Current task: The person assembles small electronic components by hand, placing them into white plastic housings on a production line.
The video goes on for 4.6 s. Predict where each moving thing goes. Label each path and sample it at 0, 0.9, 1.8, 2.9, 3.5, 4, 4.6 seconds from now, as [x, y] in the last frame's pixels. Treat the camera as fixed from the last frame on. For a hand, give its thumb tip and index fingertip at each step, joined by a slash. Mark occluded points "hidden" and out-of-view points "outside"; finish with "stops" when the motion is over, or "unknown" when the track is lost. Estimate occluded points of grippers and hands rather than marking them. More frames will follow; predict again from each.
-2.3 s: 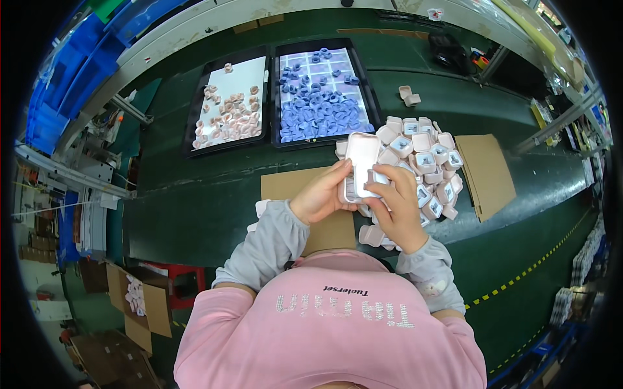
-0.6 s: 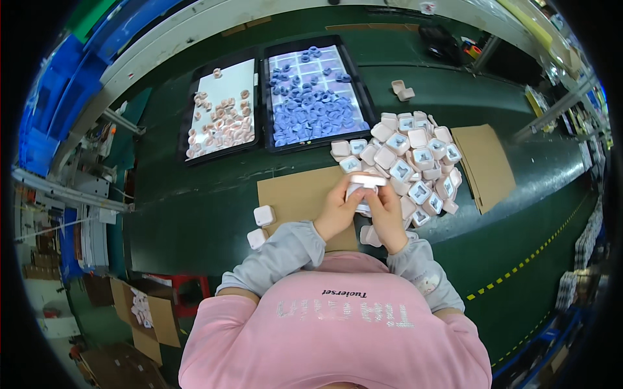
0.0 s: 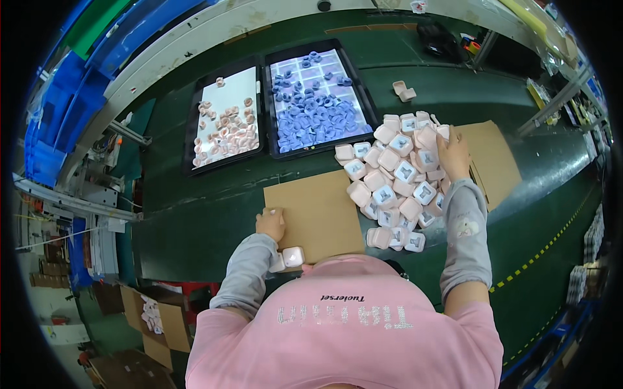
pale pink hinged case: [274, 211] [372, 192] [384, 196] [447, 181] hidden hidden hidden
pale pink hinged case: [293, 257] hidden hidden [305, 230] [382, 188] [366, 207] [376, 190]
left hand: [288, 226]/[281, 208] [367, 207]/[375, 178] [378, 220]/[371, 201] [309, 244]/[311, 225] [374, 215]/[373, 169] [360, 219]/[374, 183] [367, 202]/[371, 186]
right hand: [440, 139]/[449, 130] [369, 202]/[383, 167] [382, 190]/[375, 178] [454, 187]/[455, 184] [385, 199]/[387, 170] [366, 227]/[368, 187] [396, 191]/[382, 164]

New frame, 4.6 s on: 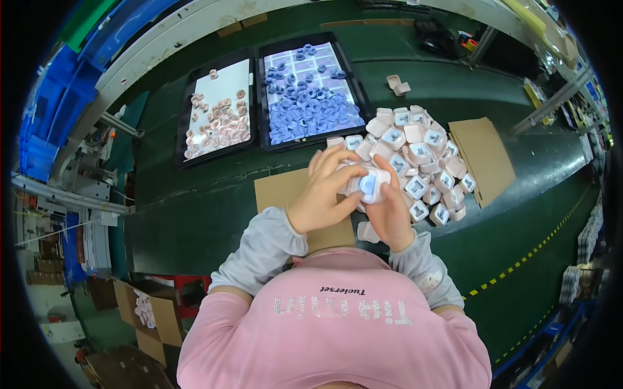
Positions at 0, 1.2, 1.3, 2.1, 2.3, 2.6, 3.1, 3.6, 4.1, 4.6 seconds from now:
pale pink hinged case: [368, 184] [447, 176] [447, 175] hidden hidden hidden hidden hidden hidden hidden
pale pink hinged case: [255, 234] [255, 234] [255, 234] [345, 194] [351, 187] [341, 199] [356, 187] [363, 203] [368, 208] [459, 176]
left hand: [358, 195]/[363, 179] [297, 156]/[288, 134] [293, 175]/[285, 148] [341, 211]/[337, 172] [344, 207]/[346, 171] [334, 207]/[347, 175] [329, 201]/[343, 177] [363, 219]/[354, 207] [360, 227]/[354, 217] [303, 166]/[296, 148]
right hand: [388, 185]/[375, 157] [454, 182]/[456, 179] [451, 183]/[454, 181] [361, 182]/[340, 185] [356, 190]/[352, 167] [344, 218]/[340, 182] [382, 186]/[366, 166] [365, 197]/[367, 181] [376, 198]/[363, 190] [457, 188]/[458, 185]

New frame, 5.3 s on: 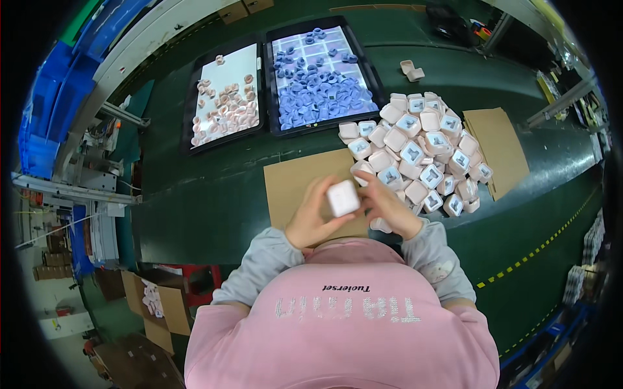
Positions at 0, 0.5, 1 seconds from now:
pale pink hinged case: [343, 198] [367, 185] [381, 177]
left hand: [344, 218]/[331, 178] [365, 201]/[369, 166] [351, 183]/[363, 172]
right hand: [374, 182]/[361, 176] [368, 191]/[373, 162] [389, 171]/[382, 155]

